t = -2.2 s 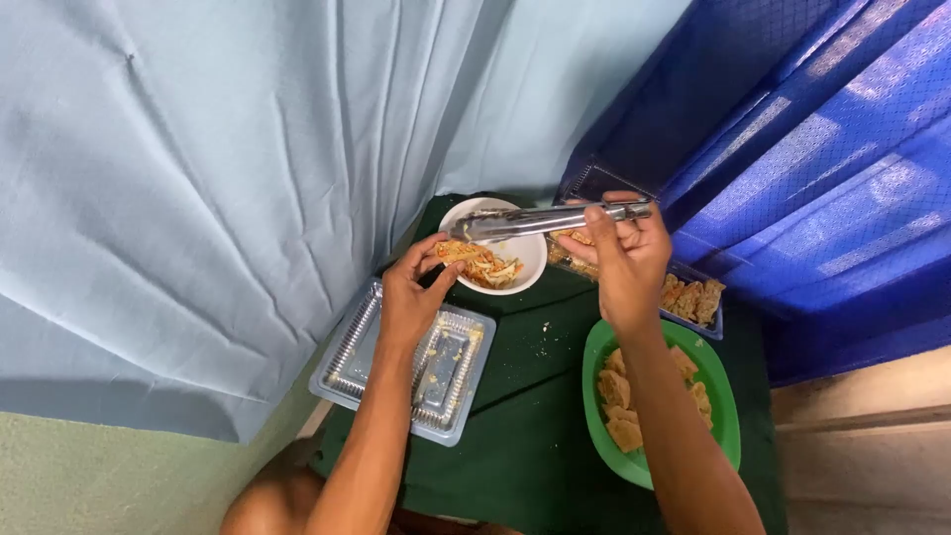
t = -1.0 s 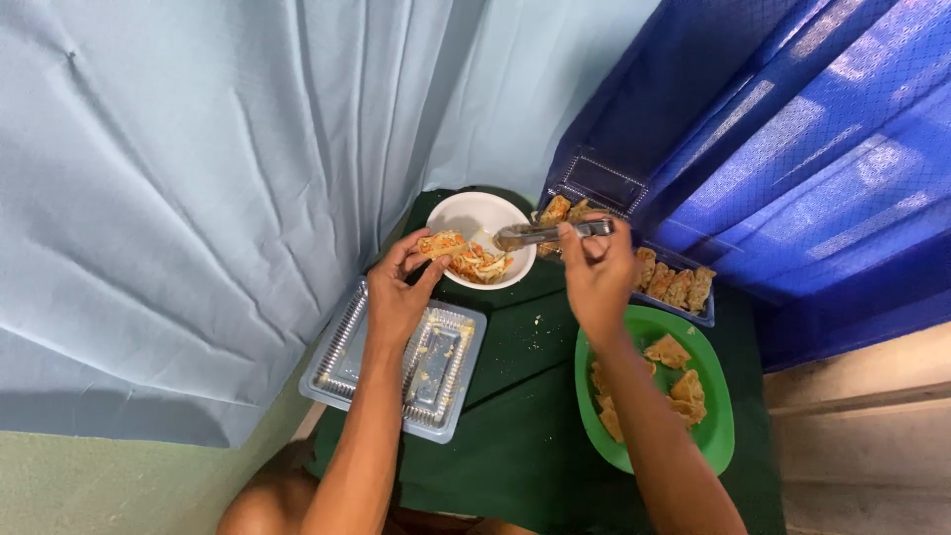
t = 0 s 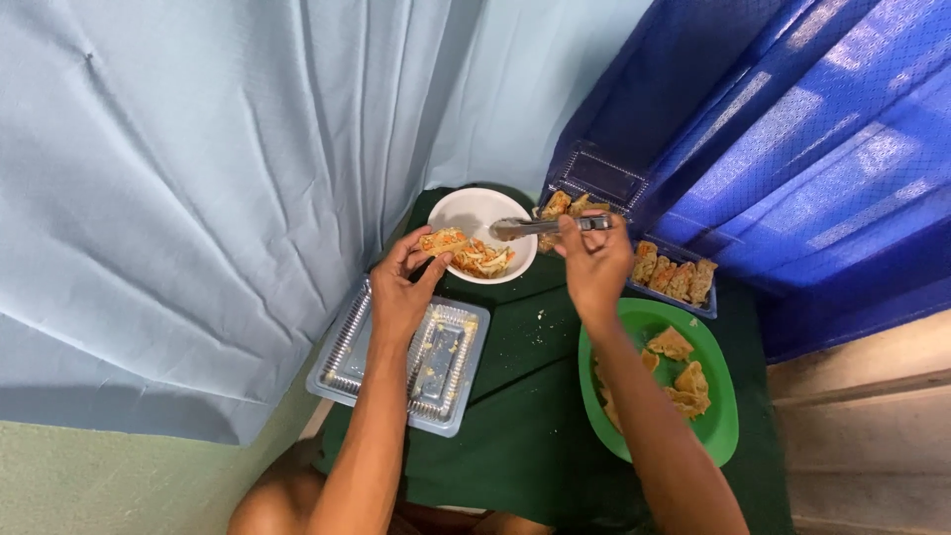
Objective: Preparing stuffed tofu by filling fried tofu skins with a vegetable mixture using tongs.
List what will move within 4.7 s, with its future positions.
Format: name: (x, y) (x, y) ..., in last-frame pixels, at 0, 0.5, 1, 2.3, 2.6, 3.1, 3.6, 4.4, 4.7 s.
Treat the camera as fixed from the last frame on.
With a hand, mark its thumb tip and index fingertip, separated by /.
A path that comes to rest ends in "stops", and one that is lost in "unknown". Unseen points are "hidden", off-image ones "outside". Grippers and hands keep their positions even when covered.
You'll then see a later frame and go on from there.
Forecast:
metal tongs: (548, 226) (538, 227) (533, 223) (550, 223) (533, 216) (541, 216) (571, 199) (554, 239) (532, 271)
stuffed fried tofu piece: (443, 242) (442, 245) (443, 245) (442, 241) (442, 240) (443, 243) (445, 243) (446, 241) (460, 258)
left hand: (454, 259)/(432, 229) (457, 258)/(437, 227) (456, 261)/(437, 229) (450, 257)/(433, 227) (452, 257)/(433, 228) (454, 260)/(433, 229) (454, 262)/(434, 230) (456, 257)/(436, 225) (471, 275)/(450, 239)
right hand: (567, 218)/(585, 214) (584, 218)/(599, 212) (585, 215)/(593, 211) (562, 218)/(583, 207) (533, 211)/(556, 204) (539, 208)/(557, 191) (592, 189)/(609, 177) (582, 235)/(607, 229) (531, 291)/(562, 279)

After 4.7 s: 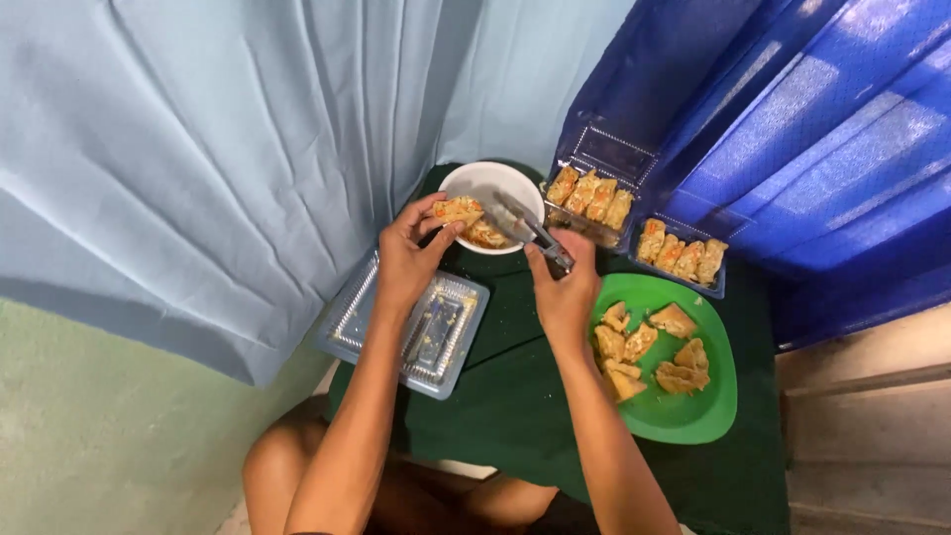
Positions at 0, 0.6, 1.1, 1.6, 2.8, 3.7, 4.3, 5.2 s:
metal tongs: (530, 229) (501, 224) stops
stuffed fried tofu piece: (458, 211) (506, 283) (509, 302) (510, 286) (502, 301) (509, 290) (519, 297) (501, 291)
left hand: (468, 228)/(449, 192) (513, 306)/(495, 268) (517, 323)/(499, 291) (515, 310)/(497, 279) (510, 316)/(495, 284) (517, 306)/(501, 272) (507, 307)/(521, 283) (476, 311)/(484, 287)
right hand: (527, 247)/(558, 236) (549, 298)/(549, 270) (537, 309)/(532, 282) (537, 286)/(534, 262) (538, 300)/(530, 277) (557, 292)/(551, 260) (529, 299)/(523, 276) (509, 309)/(515, 271)

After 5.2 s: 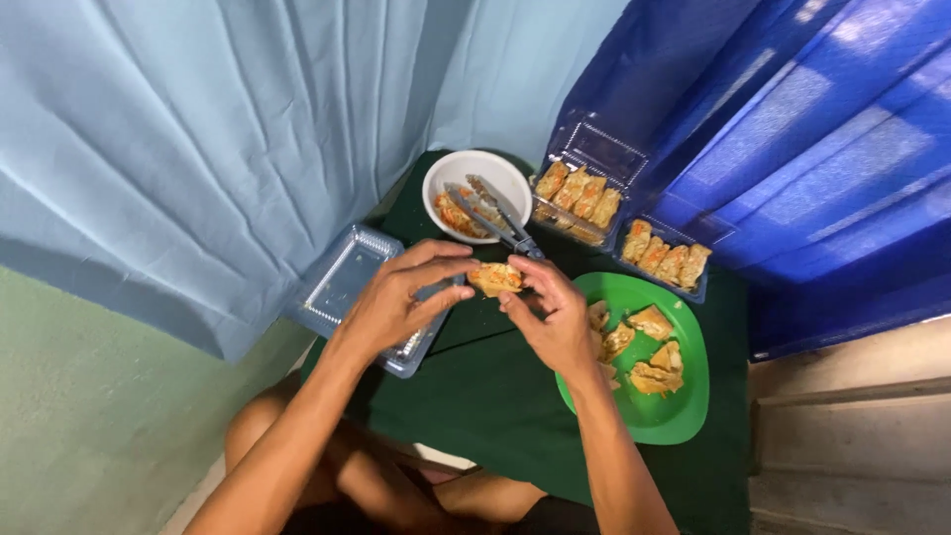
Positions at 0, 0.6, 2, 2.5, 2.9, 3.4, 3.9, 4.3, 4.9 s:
stuffed fried tofu piece: (495, 278) (431, 272) stops
left hand: (466, 294)/(477, 271) (413, 280)/(420, 258) (413, 291)/(415, 266) (412, 284)/(422, 256) (413, 281)/(425, 250) (427, 277)/(430, 252) (425, 275)/(427, 247) (420, 271)/(417, 241) (410, 260)/(414, 249)
right hand: (502, 298)/(511, 260) (435, 286)/(447, 250) (433, 288)/(435, 251) (430, 287)/(438, 267) (430, 289)/(436, 267) (432, 291)/(441, 266) (432, 290)/(442, 267) (434, 287)/(444, 268) (457, 287)/(455, 285)

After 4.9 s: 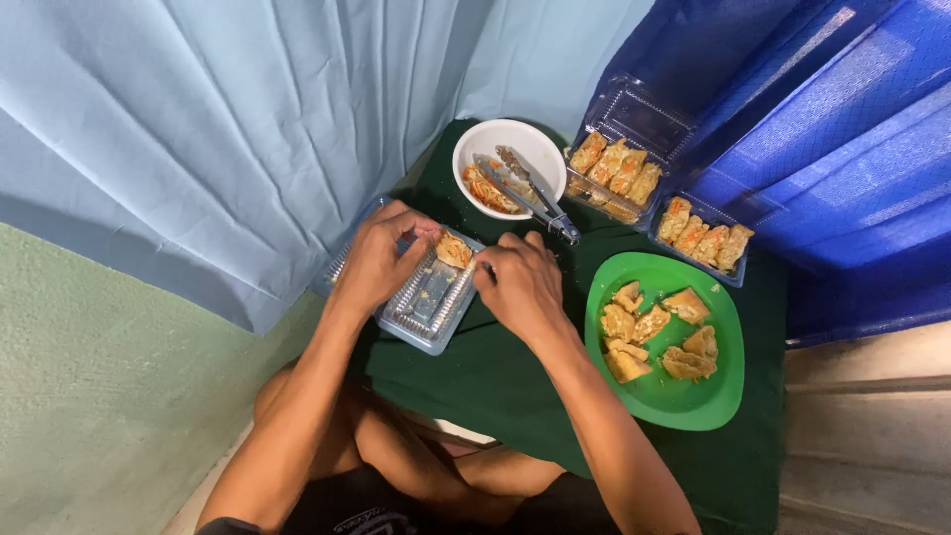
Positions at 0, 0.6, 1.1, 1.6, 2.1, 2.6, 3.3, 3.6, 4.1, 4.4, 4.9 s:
left hand: (434, 240)/(438, 229) (438, 259)/(447, 227) (439, 258)/(449, 227) (442, 262)/(453, 228) (439, 262)/(449, 222) (472, 276)/(478, 278) (577, 290)/(582, 249) (562, 306)/(581, 274) (535, 288)/(542, 282) (514, 284)/(526, 331) (530, 293)/(532, 304)
right hand: (482, 270)/(479, 268) (467, 283)/(472, 280) (459, 293)/(469, 293) (453, 243)/(450, 239) (486, 246)/(481, 241) (518, 278)/(507, 265) (563, 294)/(562, 251) (557, 290)/(555, 251) (559, 286)/(548, 269) (560, 283)/(532, 314) (546, 293)/(532, 275)

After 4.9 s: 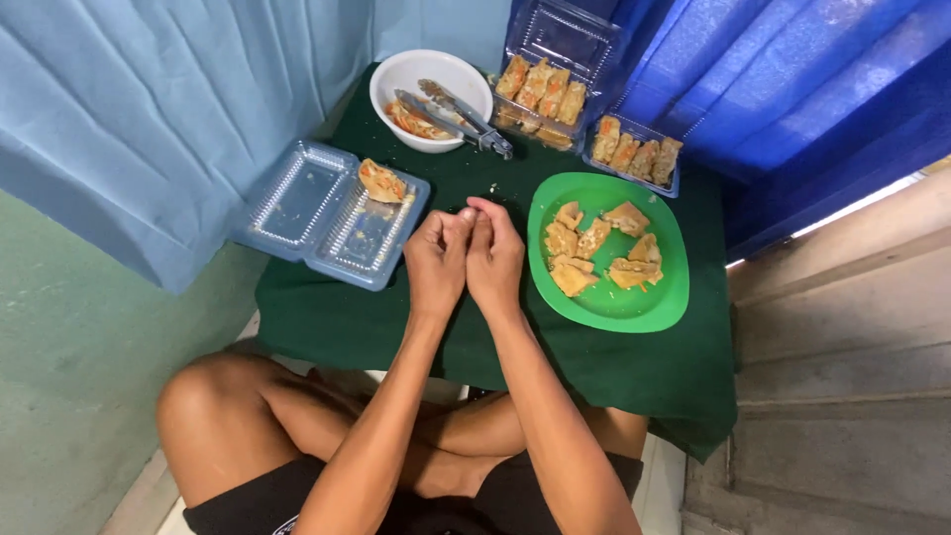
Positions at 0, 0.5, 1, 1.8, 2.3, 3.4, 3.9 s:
fried tofu skin: (626, 218) (595, 224) (566, 229) (546, 215) (536, 203) (559, 220) hidden
left hand: (466, 218)/(471, 232) (474, 231)/(483, 209) (481, 232)/(497, 218) (539, 224)/(554, 199) (536, 224)/(529, 178) (568, 242)/(572, 191) (541, 217)/(554, 195)
right hand: (484, 219)/(467, 202) (615, 220)/(611, 207) (573, 239)/(571, 231) (600, 197)/(587, 183) (584, 237)/(577, 217) (593, 215)/(592, 194) (567, 218)/(562, 168)

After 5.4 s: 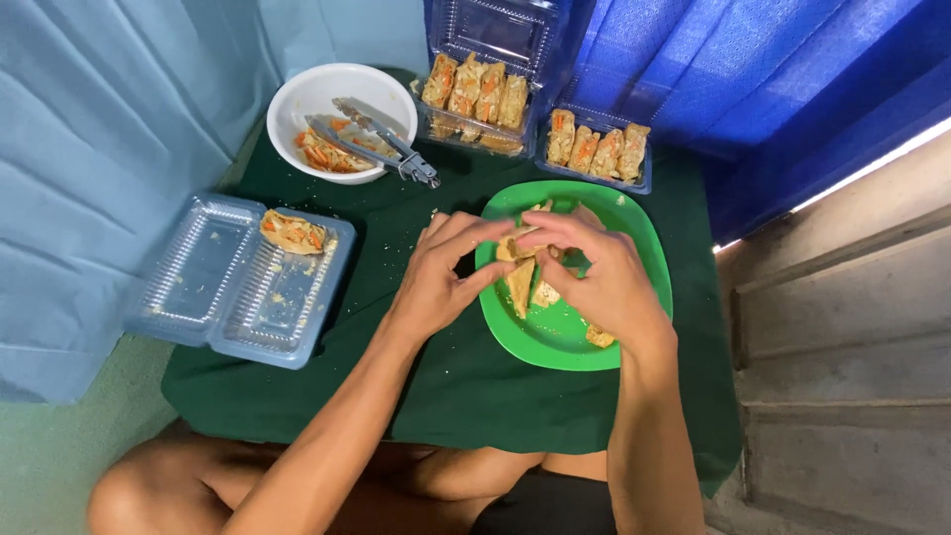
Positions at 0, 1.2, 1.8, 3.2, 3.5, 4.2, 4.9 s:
metal tongs: (374, 143) (374, 143) (374, 143) (401, 121) (386, 126) (381, 87) (396, 105)
fried tofu skin: (517, 245) (485, 227) (467, 240) (251, 121) (263, 119) (276, 130) (264, 112)
left hand: (510, 267)/(515, 220) (482, 249)/(476, 218) (462, 246)/(466, 217) (261, 141)/(247, 125) (265, 137)/(255, 126) (268, 146)/(269, 130) (262, 123)/(259, 126)
right hand: (545, 263)/(524, 214) (559, 257)/(547, 242) (512, 234)/(496, 216) (400, 106)/(443, 81) (402, 105)/(416, 122) (389, 64)/(403, 61) (388, 101)/(405, 89)

